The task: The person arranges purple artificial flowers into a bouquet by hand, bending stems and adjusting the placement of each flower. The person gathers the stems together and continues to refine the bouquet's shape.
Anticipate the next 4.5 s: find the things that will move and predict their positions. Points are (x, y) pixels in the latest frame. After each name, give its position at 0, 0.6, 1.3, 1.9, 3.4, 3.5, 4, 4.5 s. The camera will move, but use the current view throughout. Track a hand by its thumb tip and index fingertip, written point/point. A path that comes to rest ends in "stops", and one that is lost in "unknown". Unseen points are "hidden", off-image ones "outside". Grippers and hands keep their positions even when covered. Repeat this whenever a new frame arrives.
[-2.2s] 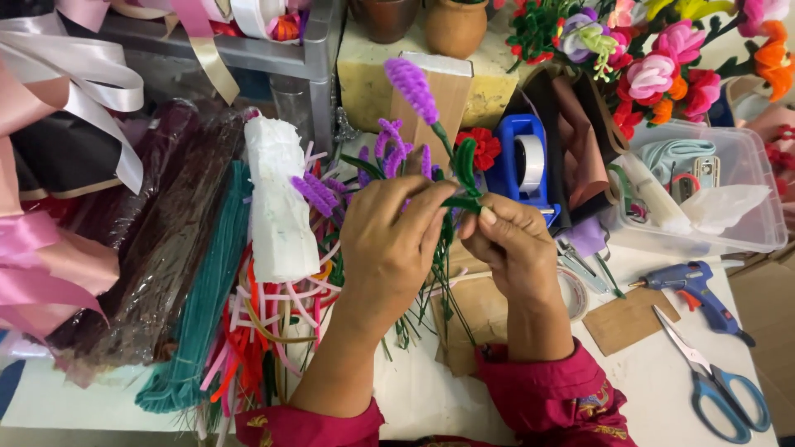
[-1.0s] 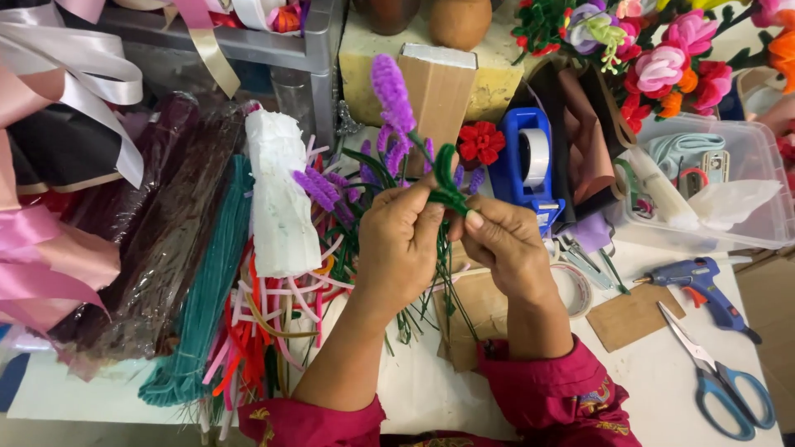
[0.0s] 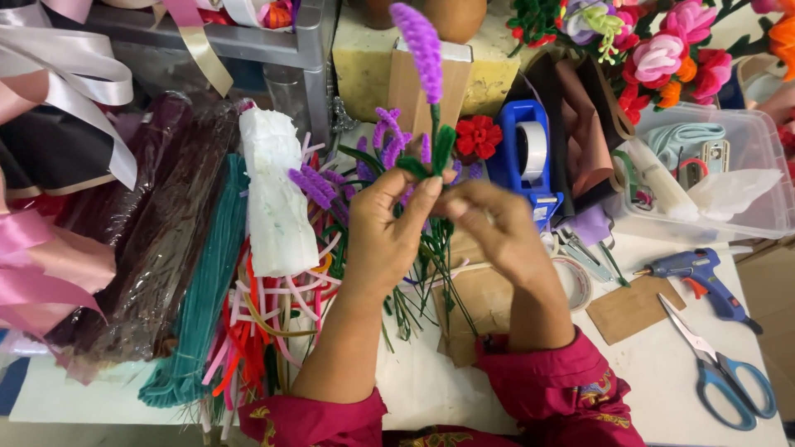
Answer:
light purple pipe-cleaner lavender stem: (435, 130) (514, 174) (537, 188) (521, 184) (451, 135) (444, 138) (393, 186) (389, 194)
left hand: (443, 179)/(451, 180) (470, 203)/(474, 211) (470, 200)/(466, 218) (465, 184)/(476, 186) (463, 175)/(467, 161) (463, 191)/(456, 166) (382, 166)/(393, 144) (339, 155)/(348, 127)
right hand: (444, 206)/(432, 202) (501, 190)/(489, 215) (514, 204)/(492, 220) (506, 193)/(499, 209) (459, 188)/(440, 203) (463, 191)/(444, 203) (440, 211)/(437, 235) (444, 221)/(440, 246)

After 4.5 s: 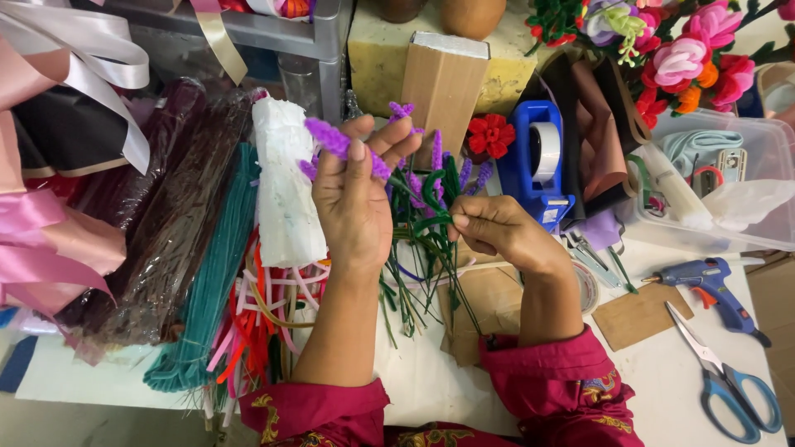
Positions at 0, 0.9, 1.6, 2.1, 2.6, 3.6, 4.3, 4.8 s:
light purple pipe-cleaner lavender stem: (404, 189) (443, 147) (440, 132) (431, 130) (400, 136) (400, 144) (364, 146) (369, 161)
blue-violet lavender sprig with green leaves: hidden hidden hidden hidden (460, 211) (492, 182) (503, 144) (460, 187)
left hand: (356, 147)/(366, 119) (345, 142)/(407, 107) (470, 175)/(474, 186) (486, 168)/(480, 187) (409, 196)/(415, 186) (412, 200)/(408, 198) (399, 190)/(374, 182) (406, 197)/(392, 176)
right hand: (457, 219)/(452, 243) (482, 191)/(468, 208) (471, 184)/(451, 181) (467, 183)/(451, 195) (519, 164)/(504, 163) (490, 207)/(480, 207) (487, 188)/(489, 173) (453, 230)/(464, 234)

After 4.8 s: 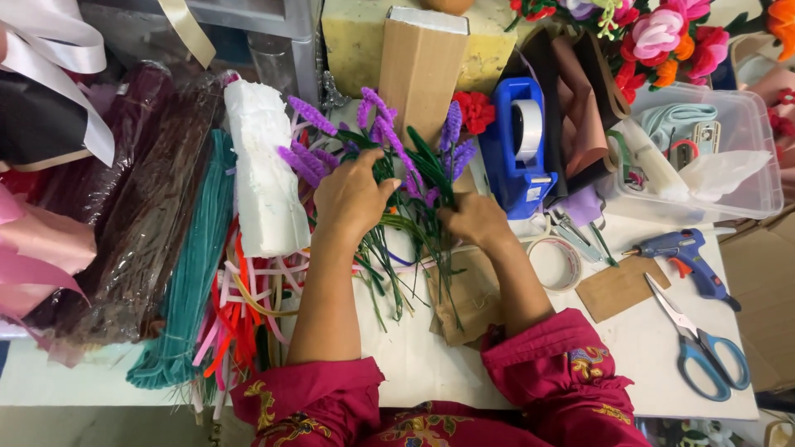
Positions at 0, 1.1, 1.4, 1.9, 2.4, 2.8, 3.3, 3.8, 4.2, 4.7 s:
light purple pipe-cleaner lavender stem: (350, 143) (384, 127) (394, 119) (483, 222) (460, 240) (455, 237) (516, 233) (432, 250) (409, 217) (393, 188)
blue-violet lavender sprig with green leaves: (445, 168) (464, 141) (459, 153) (461, 159) (461, 159) (461, 159) (461, 159) (461, 159) (459, 159) (483, 145)
left hand: (391, 179)/(375, 158) (381, 176)/(386, 165) (369, 169)/(374, 141) (443, 283)/(449, 273) (437, 300)/(441, 303) (443, 307)/(447, 299) (480, 311)/(483, 295) (451, 304)/(451, 313) (434, 275)/(443, 281) (422, 241)/(430, 228)
right hand: (438, 212)/(450, 216) (462, 189)/(476, 184) (456, 193)/(470, 173) (460, 262)/(447, 262) (444, 278)/(443, 292) (445, 277)/(441, 287) (502, 262)/(498, 272) (443, 286)/(447, 303) (478, 241)/(475, 226) (477, 232)/(476, 223)

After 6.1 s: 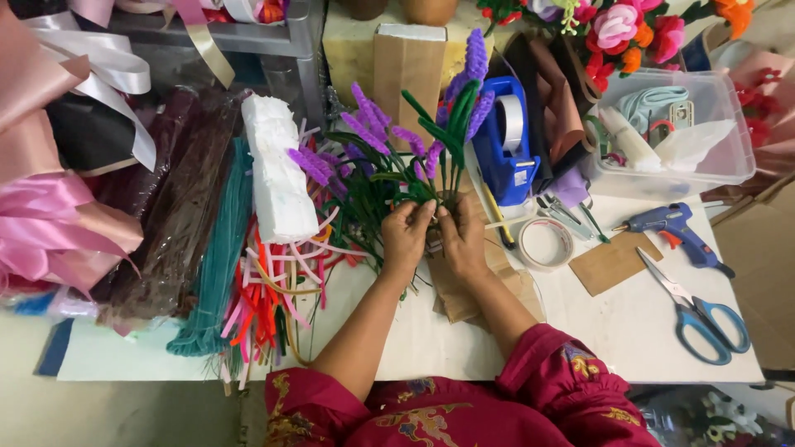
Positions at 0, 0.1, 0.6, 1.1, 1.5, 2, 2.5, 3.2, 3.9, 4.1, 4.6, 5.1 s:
light purple pipe-cleaner lavender stem: (397, 164) (399, 161) (369, 92) (374, 97) (377, 105) (450, 96) (451, 100) (417, 109) (386, 86) (401, 92) (393, 96) (438, 101)
blue-violet lavender sprig with green leaves: (460, 122) (459, 119) (517, 33) (519, 39) (541, 42) (577, 121) (571, 121) (551, 126) (555, 99) (524, 102) (466, 98) (492, 86)
left hand: (433, 205)/(433, 215) (435, 200)/(435, 211) (415, 130)/(425, 132) (416, 141)/(422, 131) (427, 140)/(441, 139) (462, 147)/(468, 147) (458, 151)/(456, 156) (445, 147)/(443, 158) (414, 125)/(427, 127) (426, 126)/(437, 115) (429, 126)/(442, 136) (461, 144)/(474, 150)
right hand: (441, 206)/(439, 200) (442, 205)/(440, 198) (474, 136)/(471, 130) (467, 123)/(467, 122) (486, 119)/(485, 120) (479, 123)/(481, 121) (470, 127)/(471, 125) (449, 130)/(444, 132) (460, 140)/(455, 136) (433, 143)/(427, 142) (438, 155)/(441, 173) (460, 127)/(465, 130)

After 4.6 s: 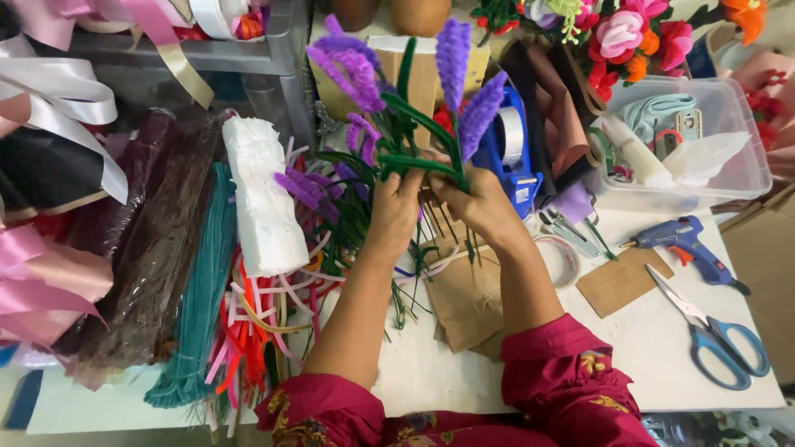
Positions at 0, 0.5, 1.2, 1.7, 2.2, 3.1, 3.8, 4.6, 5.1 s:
light purple pipe-cleaner lavender stem: (383, 122) (431, 126) (443, 135) (393, 121) (367, 121) (460, 166) (468, 170) (441, 175) (439, 180)
blue-violet lavender sprig with green leaves: (462, 122) (490, 108) (494, 112) (444, 94) (405, 89) (491, 142) (504, 149) (480, 154) (467, 160)
light purple pipe-cleaner lavender stem: hidden hidden hidden hidden hidden (368, 161) (409, 203) (406, 194) (430, 184)
left hand: (422, 154)/(437, 163) (458, 171)/(473, 176) (463, 200)/(466, 208) (442, 170)/(453, 168) (420, 158)/(431, 153) (413, 199)/(411, 189) (424, 214)/(411, 219) (419, 205)/(419, 202) (426, 240)/(416, 232)
right hand: (433, 183)/(437, 203) (456, 154)/(461, 156) (456, 158)/(467, 152) (452, 163)/(447, 124) (417, 203)/(413, 194) (490, 224)/(481, 232) (493, 234)/(484, 240) (454, 242)/(445, 245) (451, 245)/(442, 253)

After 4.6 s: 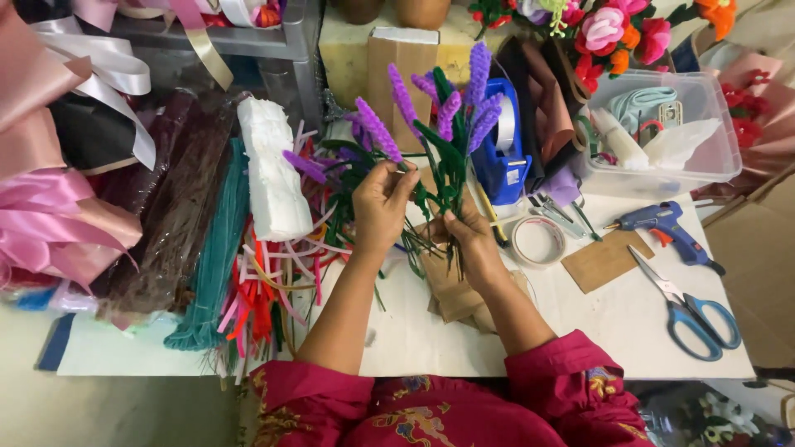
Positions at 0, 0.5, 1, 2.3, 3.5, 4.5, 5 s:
light purple pipe-cleaner lavender stem: (432, 149) (431, 154) (459, 152) (438, 152) (415, 152) (374, 156) (374, 148)
blue-violet lavender sprig with green leaves: (467, 130) (457, 137) (485, 129) (468, 128) (447, 127) (467, 127) (472, 130)
light purple pipe-cleaner lavender stem: (400, 164) (423, 158) (461, 152) hidden hidden hidden hidden
purple lavender sprig with long olive leaf: hidden (367, 153) (376, 165) (392, 150) (383, 163) (349, 167) (342, 169)
left hand: (411, 173)/(411, 171) (418, 208)/(409, 202) (413, 216)/(409, 205) (429, 226)/(424, 202) (447, 204)/(448, 218) (420, 197)/(432, 193) (411, 195)/(419, 194)
right hand: (443, 210)/(435, 214) (441, 215)/(433, 222) (476, 206)/(470, 208) (450, 212)/(440, 218) (438, 214)/(430, 220) (460, 209)/(450, 208) (475, 210)/(472, 201)

